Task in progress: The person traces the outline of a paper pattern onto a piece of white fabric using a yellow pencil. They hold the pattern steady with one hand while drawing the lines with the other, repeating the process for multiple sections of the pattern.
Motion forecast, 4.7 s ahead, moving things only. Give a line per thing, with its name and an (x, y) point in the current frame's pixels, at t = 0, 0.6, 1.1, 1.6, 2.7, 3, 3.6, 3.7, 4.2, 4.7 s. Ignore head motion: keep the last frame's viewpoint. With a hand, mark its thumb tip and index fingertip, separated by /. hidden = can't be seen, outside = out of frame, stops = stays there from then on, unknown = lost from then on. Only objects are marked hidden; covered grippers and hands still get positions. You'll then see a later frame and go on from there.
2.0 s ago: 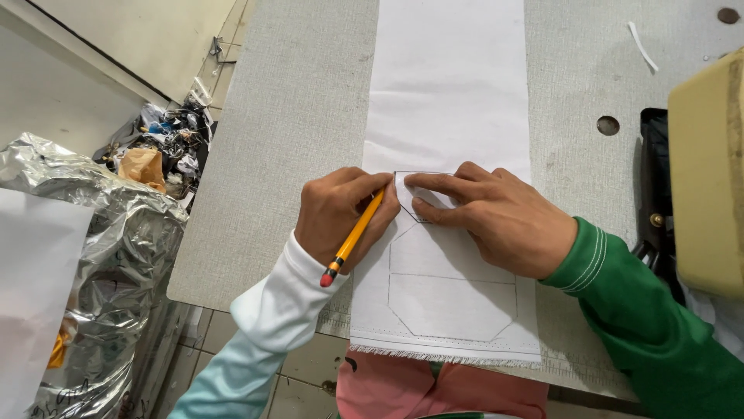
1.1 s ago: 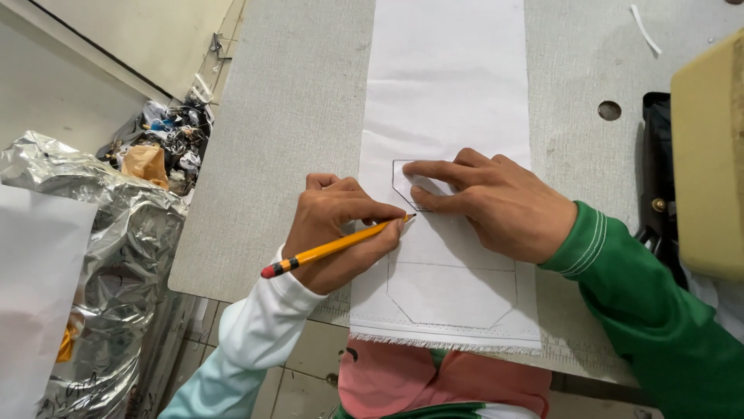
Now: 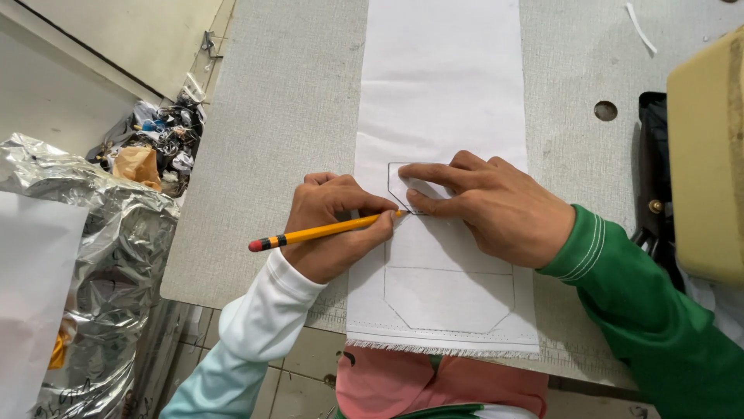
yellow pencil: (328, 229) (329, 226) (323, 219) (324, 218) (351, 107) (348, 104) (366, 119) (371, 121) (388, 137) (394, 146)
white paper pattern with clipped corners: (435, 190) (435, 190) (435, 190) (435, 190) (483, 160) (484, 166) (526, 132) (524, 133) (479, 177) (475, 175)
left hand: (392, 213)/(395, 214) (391, 213)/(394, 215) (384, 205)/(390, 207) (389, 207)/(389, 210) (393, 97)/(379, 48) (390, 97)/(379, 39) (416, 134)/(403, 59) (421, 143)/(409, 62) (435, 152)/(436, 76) (431, 172)/(452, 93)
right hand: (472, 202)/(409, 199) (469, 202)/(409, 201) (468, 202)/(410, 200) (470, 200)/(409, 199) (489, 134)/(492, 121) (529, 133)/(505, 116) (499, 130)/(545, 131) (493, 134)/(539, 120) (443, 182)/(488, 156) (508, 181)/(500, 162)

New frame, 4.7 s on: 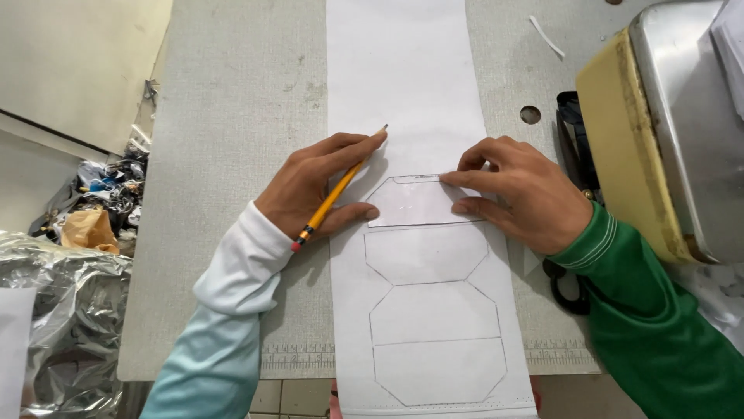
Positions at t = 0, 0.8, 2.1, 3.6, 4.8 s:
left hand: (379, 207)/(384, 131) (373, 211)/(380, 134) (365, 220)/(371, 140) (368, 219)/(373, 140) (369, 219)/(379, 142)
right hand: (456, 201)/(445, 183) (462, 206)/(449, 178) (465, 216)/(445, 183) (465, 214)/(446, 183) (467, 203)/(441, 190)

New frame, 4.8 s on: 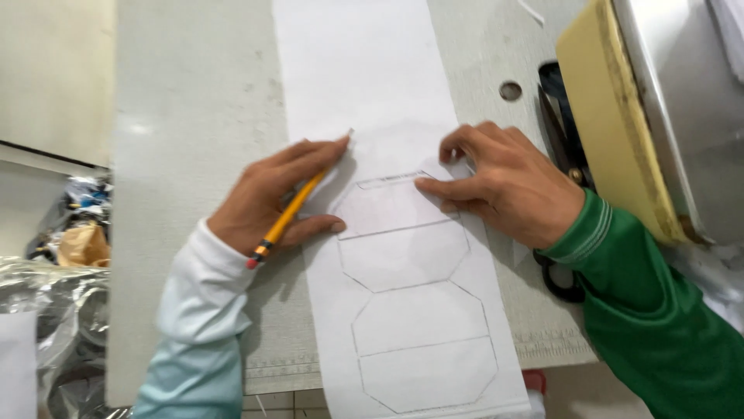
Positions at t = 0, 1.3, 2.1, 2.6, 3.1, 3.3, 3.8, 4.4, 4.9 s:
yellow pencil: (300, 200) (360, 241) (398, 225) (464, 297) (453, 265) (460, 271) (475, 270) (599, 152) (553, 251)
left hand: (343, 225)/(345, 143) (390, 217)/(425, 200) (373, 223)/(390, 182) (368, 222)/(407, 193) (363, 219)/(430, 218) (363, 221)/(427, 217) (369, 220)/(446, 216) (369, 224)/(448, 216) (373, 226)/(449, 216)
right hand: (449, 197)/(420, 186) (449, 200)/(408, 219) (428, 206)/(429, 189) (501, 227)/(507, 257) (483, 238)/(449, 202) (479, 228)/(446, 204) (498, 218)/(449, 208) (515, 193)/(515, 215) (480, 213)/(481, 204)

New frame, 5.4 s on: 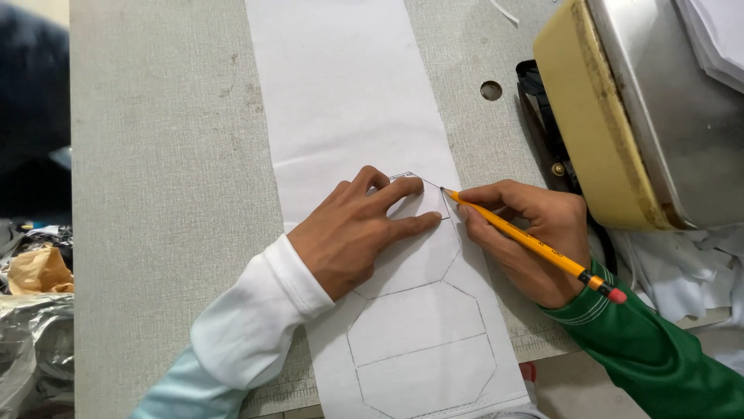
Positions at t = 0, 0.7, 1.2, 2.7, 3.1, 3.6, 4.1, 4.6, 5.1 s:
yellow pencil: (532, 244) (527, 246) (528, 267) (470, 227) (473, 227) (471, 232) (520, 184) (525, 178) (514, 187)
left hand: (362, 231)/(437, 217) (364, 226)/(436, 217) (359, 229)/(436, 215) (380, 227)/(427, 222) (398, 244)/(428, 220) (463, 284)/(434, 215) (464, 288)/(431, 221) stops
right hand: (466, 210)/(459, 198) (459, 208)/(458, 200) (461, 224)/(462, 218) (436, 209)/(435, 200) (447, 213)/(433, 203) (435, 216)/(433, 205) (468, 184)/(435, 154) (448, 171)/(446, 165) (440, 186)/(433, 171)

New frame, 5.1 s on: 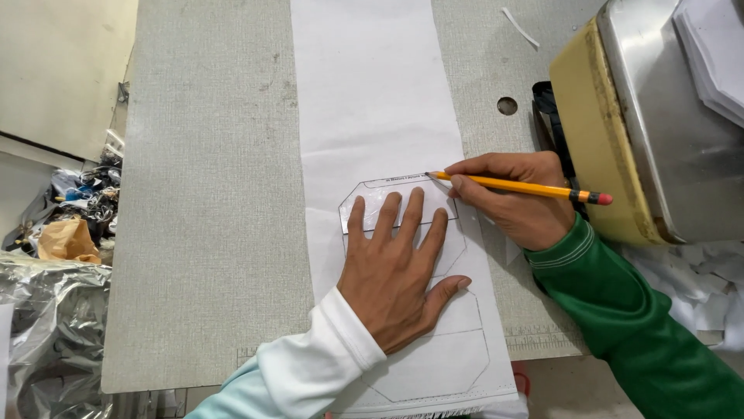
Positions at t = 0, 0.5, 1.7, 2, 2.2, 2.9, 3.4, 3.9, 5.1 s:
yellow pencil: (518, 187) (536, 198) (454, 153) (446, 159) (448, 162) (518, 157) (467, 157) (459, 152) (463, 199)
right hand: (451, 181)/(446, 168) (461, 189)/(459, 177) (389, 171)/(386, 166) (387, 175)/(382, 173) (388, 175)/(384, 175) (455, 167)/(444, 171) (407, 171)/(400, 173) (398, 170)/(394, 170) (420, 178)/(395, 169)

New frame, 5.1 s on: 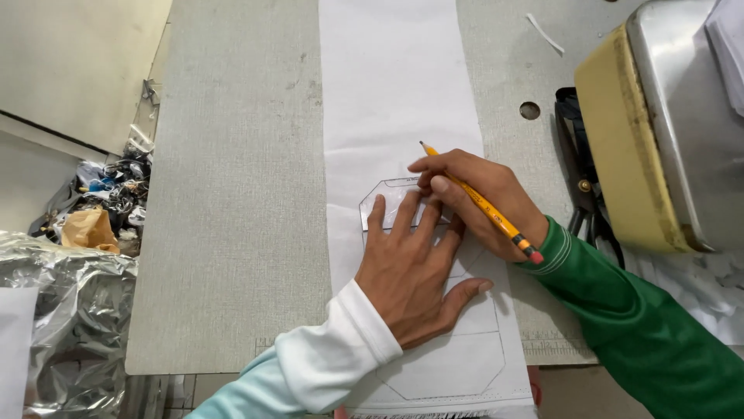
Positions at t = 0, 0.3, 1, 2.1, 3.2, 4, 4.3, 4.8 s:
yellow pencil: (480, 201) (467, 202) (446, 233) (310, 190) (296, 162) (307, 181) (314, 186) (314, 189)
left hand: (489, 282)/(460, 210) (412, 229)/(431, 213) (388, 202)/(423, 150) (374, 169)/(381, 176) (364, 150)/(349, 167) (354, 160)/(355, 184) (361, 165)/(365, 188) (357, 168)/(355, 195)
right hand: (439, 180)/(414, 170) (435, 186)/(417, 169) (412, 208)/(398, 197) (425, 208)/(392, 208) (434, 206)/(372, 215) stops

